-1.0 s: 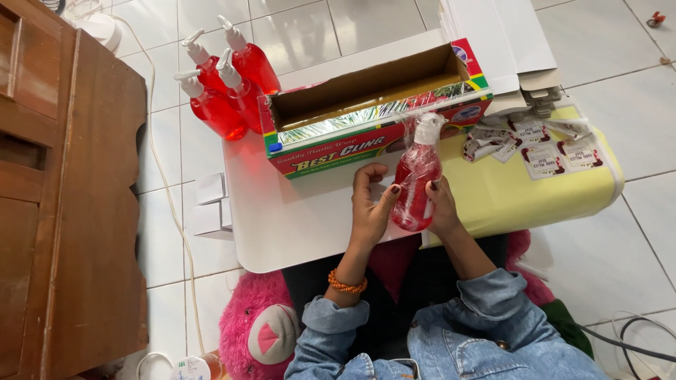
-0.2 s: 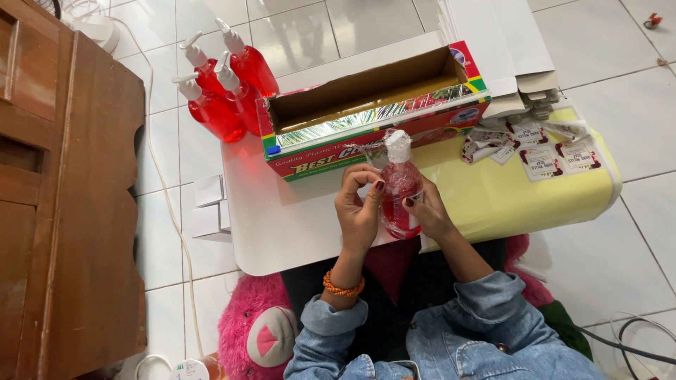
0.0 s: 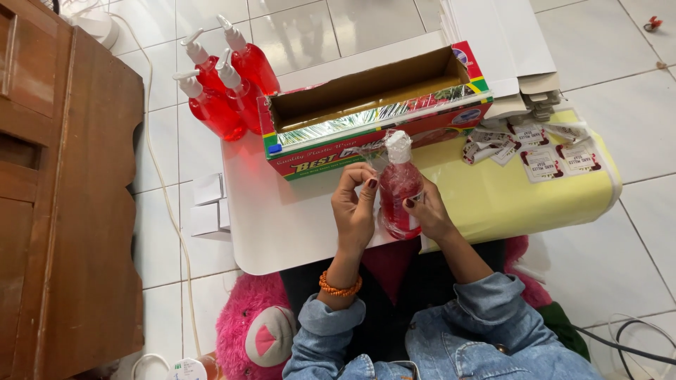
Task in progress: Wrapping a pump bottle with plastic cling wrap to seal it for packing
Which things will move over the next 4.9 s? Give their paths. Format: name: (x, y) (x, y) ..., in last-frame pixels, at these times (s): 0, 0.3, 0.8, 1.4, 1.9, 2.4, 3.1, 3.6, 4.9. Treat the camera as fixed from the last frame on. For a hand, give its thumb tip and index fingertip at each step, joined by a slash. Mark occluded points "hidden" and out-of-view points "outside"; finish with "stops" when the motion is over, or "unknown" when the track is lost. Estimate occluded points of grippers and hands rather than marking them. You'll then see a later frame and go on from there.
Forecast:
red liquid pump bottle: (400, 192) (398, 193) (396, 197) (394, 204) (399, 205) (399, 211) stops
piece of clear cling wrap: (387, 165) (386, 164) (379, 165) (378, 183) (390, 195) (389, 204) (386, 205) (383, 215) (392, 205)
left hand: (376, 178)/(379, 183) (369, 175)/(372, 183) (368, 168)/(369, 166) (345, 163)/(345, 167) (397, 210)/(388, 196) (404, 229)/(399, 230) (400, 236)/(397, 228) (396, 231)/(384, 215) (389, 214)/(381, 217)
right hand: (406, 199)/(392, 181) (402, 203)/(391, 182) (396, 215)/(384, 186) (391, 235)/(389, 194) (382, 241)/(396, 181) (468, 190)/(432, 159) (421, 215)/(405, 215) (407, 206)/(405, 204) (410, 199)/(409, 200)

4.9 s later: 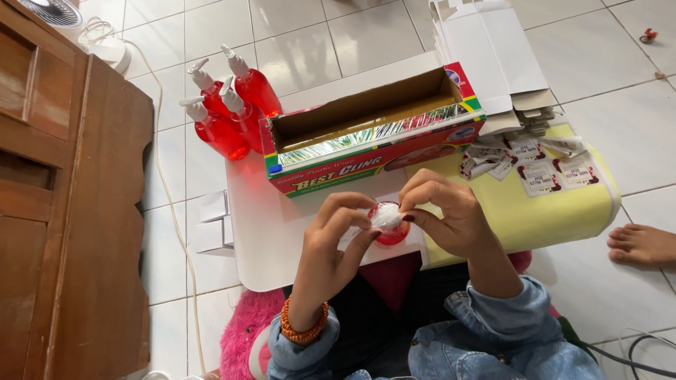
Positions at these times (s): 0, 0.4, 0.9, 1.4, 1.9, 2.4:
left hand: (379, 226)/(371, 229) (371, 211)/(365, 221) (367, 205)/(363, 215) (362, 206)/(354, 185) (379, 204)/(369, 190) (348, 202)/(350, 186)
right hand: (400, 211)/(400, 212) (412, 186)/(406, 192) (384, 179)/(381, 184) (413, 172)/(400, 165) (398, 193)/(397, 178) (410, 181)/(402, 176)

